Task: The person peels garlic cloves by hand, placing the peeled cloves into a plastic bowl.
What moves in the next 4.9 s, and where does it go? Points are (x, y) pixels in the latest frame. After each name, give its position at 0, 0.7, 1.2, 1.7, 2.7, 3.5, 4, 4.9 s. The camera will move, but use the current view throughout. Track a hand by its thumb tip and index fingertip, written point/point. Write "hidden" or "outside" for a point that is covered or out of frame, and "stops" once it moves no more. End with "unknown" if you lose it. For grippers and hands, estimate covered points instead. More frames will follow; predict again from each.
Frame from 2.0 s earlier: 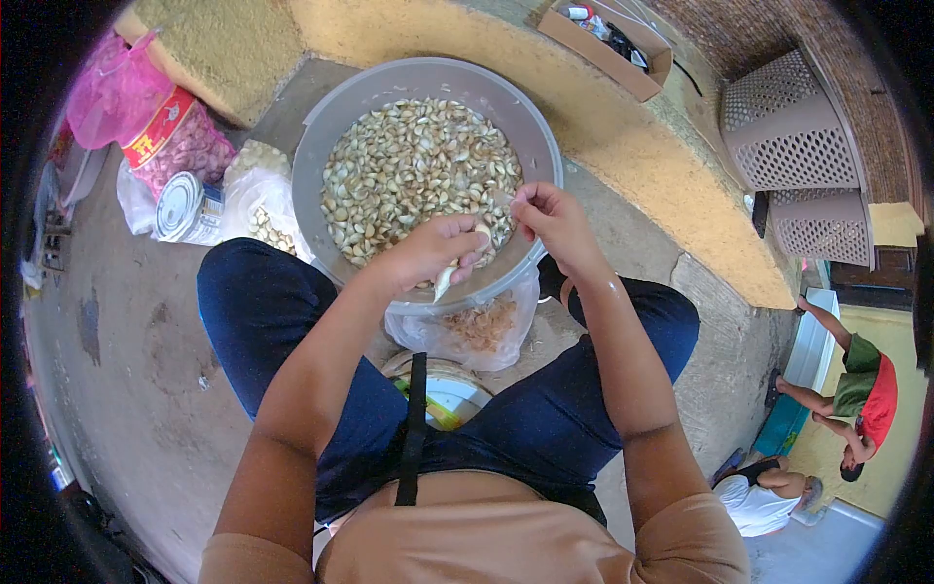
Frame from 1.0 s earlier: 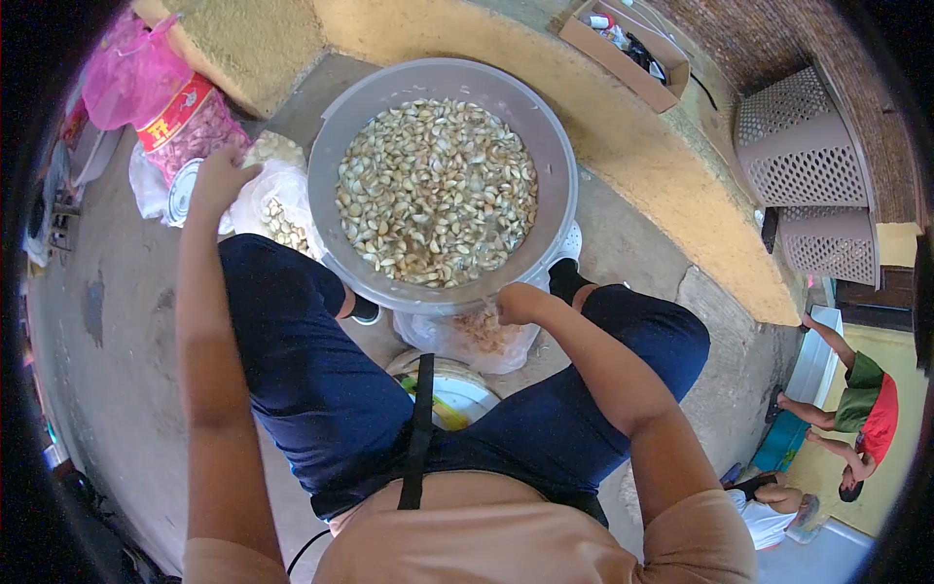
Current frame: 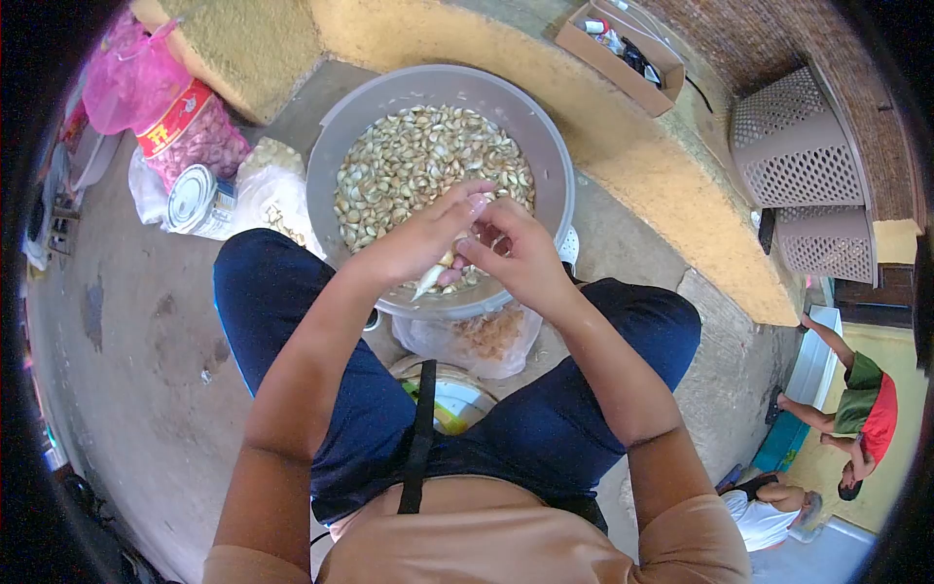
small tan garlic clove: (487, 199) (495, 210) (486, 209) (486, 215) (487, 241) (496, 215) (481, 216) (491, 212)
white pointed garlic clove: (428, 280) (435, 255) hidden hidden hidden hidden hidden hidden
left hand: (477, 196)/(494, 192) (473, 201)/(482, 208) (473, 206)/(477, 199) (465, 224)/(466, 210) (473, 243)/(465, 237) (475, 225)/(476, 213) (472, 224)/(457, 216) (471, 217)/(469, 206)
right hand: (466, 249)/(466, 218) (493, 227)/(504, 207) (489, 222)/(489, 204) (484, 220)/(479, 216) (494, 240)/(485, 239) (491, 217)/(498, 209) (486, 226)/(484, 209) (489, 216)/(486, 201)

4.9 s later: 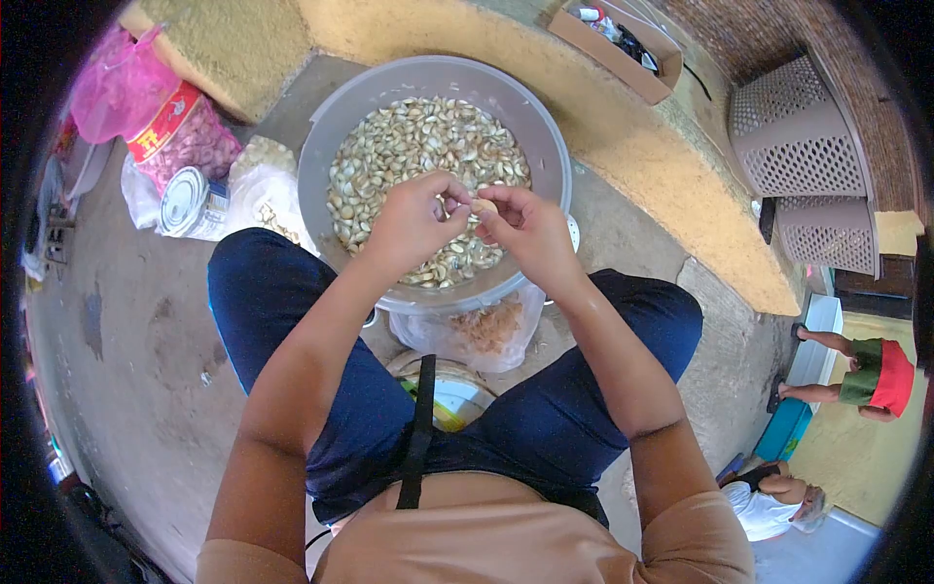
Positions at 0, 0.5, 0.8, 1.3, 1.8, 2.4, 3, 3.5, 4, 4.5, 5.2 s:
small tan garlic clove: (483, 207) (476, 197) (481, 204) (478, 202) (479, 195) (490, 215) (490, 218) (484, 211) (484, 199) (488, 209) (492, 225)
white pointed garlic clove: hidden (428, 246) (436, 252) (448, 252) (447, 247) (445, 263) (444, 263) (452, 263) (445, 250) (441, 251) hidden
left hand: (463, 213)/(461, 201) (464, 195)/(463, 193) (470, 202)/(470, 203) (472, 202)/(472, 204) (463, 196)/(467, 202) (487, 215)/(492, 213) (484, 218)/(484, 215) (478, 212)/(481, 213) (481, 207)/(481, 195) (482, 217)/(487, 203) (488, 234)/(492, 221)
right hand: (482, 211)/(478, 196) (491, 216)/(486, 189) (492, 215)/(487, 196) (483, 213)/(486, 195) (482, 208)/(486, 189) (498, 221)/(502, 195) (503, 224)/(496, 195) (499, 214)/(494, 190) (499, 209)/(500, 199) (506, 216)/(506, 207) (507, 226)/(512, 223)

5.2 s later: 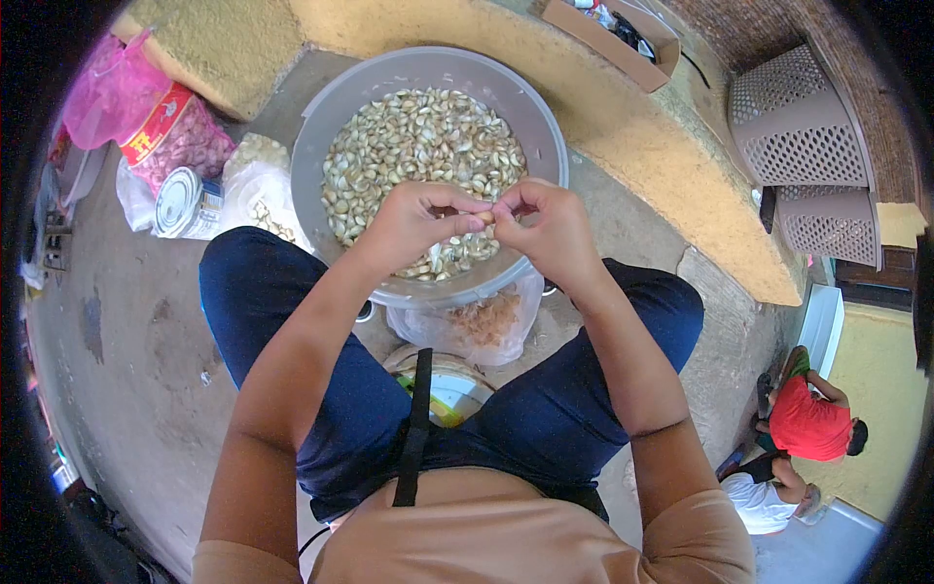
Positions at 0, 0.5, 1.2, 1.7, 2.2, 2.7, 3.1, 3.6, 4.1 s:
small tan garlic clove: (485, 216) (482, 212) (479, 204) (480, 207) (465, 190) (473, 194) (475, 186) (474, 190) (466, 202)
left hand: (480, 225)/(485, 211) (477, 222)/(483, 206) (471, 210)/(477, 195) (473, 215)/(479, 197) (456, 189)/(469, 176) (463, 193)/(482, 183) (462, 190)/(468, 180) (457, 191)/(459, 182) (457, 200)/(451, 195)
right hand: (499, 216)/(505, 214) (493, 212)/(498, 213) (496, 199)/(487, 205) (495, 206)/(493, 205) (489, 205)/(489, 206) (485, 201)/(470, 206) (477, 204)/(480, 192) (474, 209)/(485, 193) (470, 219)/(471, 196)

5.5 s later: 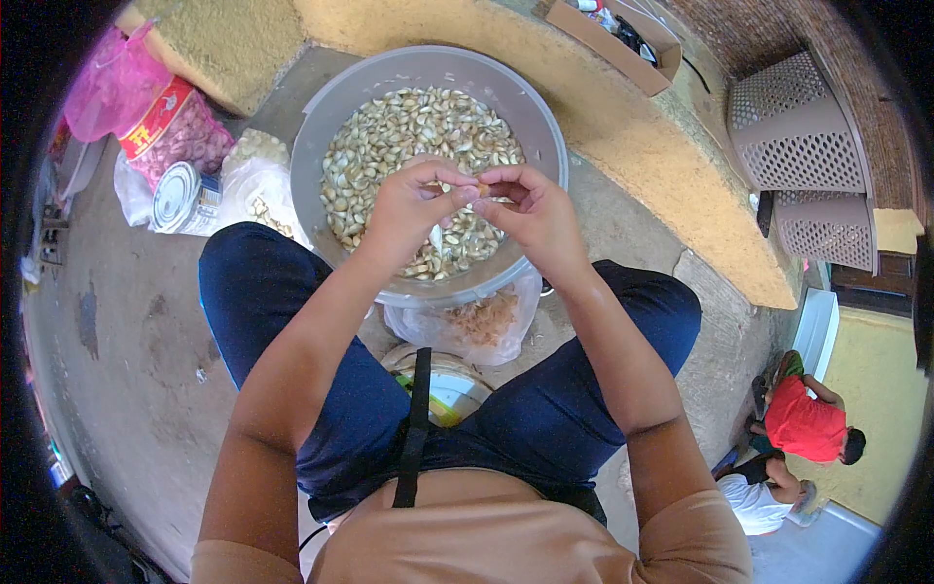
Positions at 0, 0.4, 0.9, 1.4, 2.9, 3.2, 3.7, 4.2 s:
left hand: (473, 194)/(471, 185) (466, 187)/(464, 190) (444, 166)/(443, 163) (463, 194)/(461, 188) (469, 212)/(461, 210) (442, 190)/(441, 189) (472, 194)/(466, 188) (465, 196)/(463, 199)
right hand: (479, 206)/(482, 180) (474, 205)/(478, 183) (494, 187)/(491, 173) (489, 199)/(484, 178) (474, 221)/(473, 192) (470, 224)/(465, 190) (482, 223)/(478, 186) (476, 220)/(474, 190)

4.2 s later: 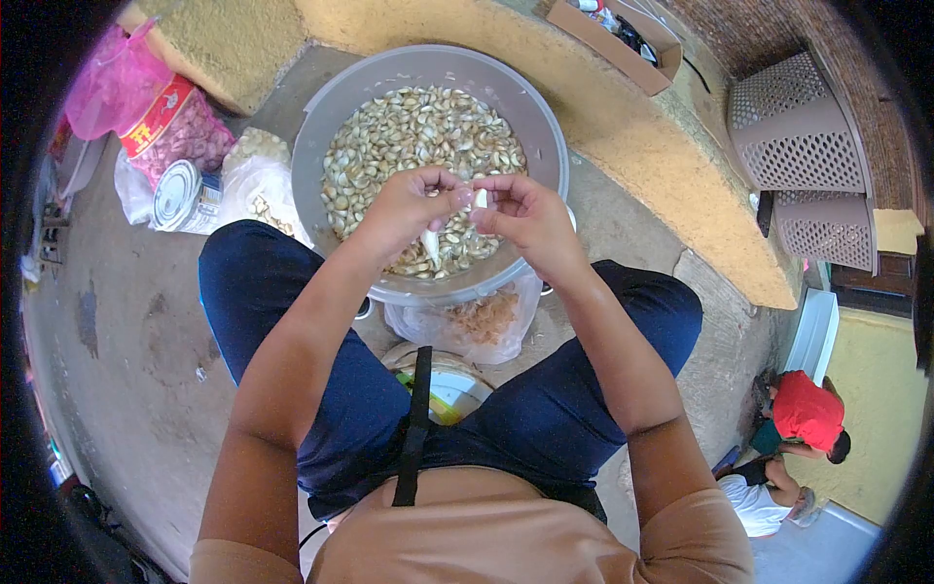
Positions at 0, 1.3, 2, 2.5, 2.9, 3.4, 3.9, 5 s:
right hand: (477, 217)/(475, 188) (477, 216)/(472, 187) (484, 205)/(481, 176) (479, 216)/(479, 190) (475, 215)/(469, 192) (495, 193)/(482, 174) (494, 191)/(485, 174) (477, 221)/(478, 196)

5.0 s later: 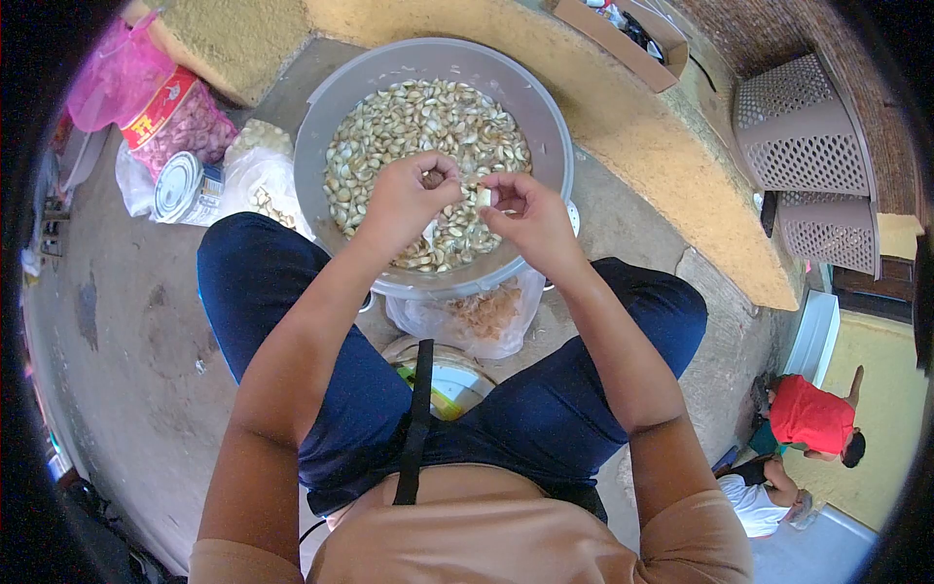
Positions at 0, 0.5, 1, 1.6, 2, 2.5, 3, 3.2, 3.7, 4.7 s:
white pointed garlic clove: (429, 232) (404, 234) (389, 244) (381, 254) (394, 264) (410, 277) (421, 251) (422, 247) (438, 234) (424, 181)
left hand: (455, 191)/(454, 186) (436, 176)/(436, 176) (429, 181)/(430, 181) (427, 206)/(425, 204) (458, 265)/(465, 231) (435, 193)/(460, 214) (427, 187)/(442, 200) (426, 184)/(439, 193) (448, 205)/(449, 223) (414, 150)/(426, 185)
right hand: (483, 213)/(484, 188) (477, 274)/(473, 263) (332, 230)/(331, 215) (439, 184)/(408, 199) (459, 244)/(445, 239) (491, 318)/(491, 310) (435, 264)/(425, 277) (431, 264)/(423, 271) (450, 247)/(461, 245) (432, 205)/(437, 203)

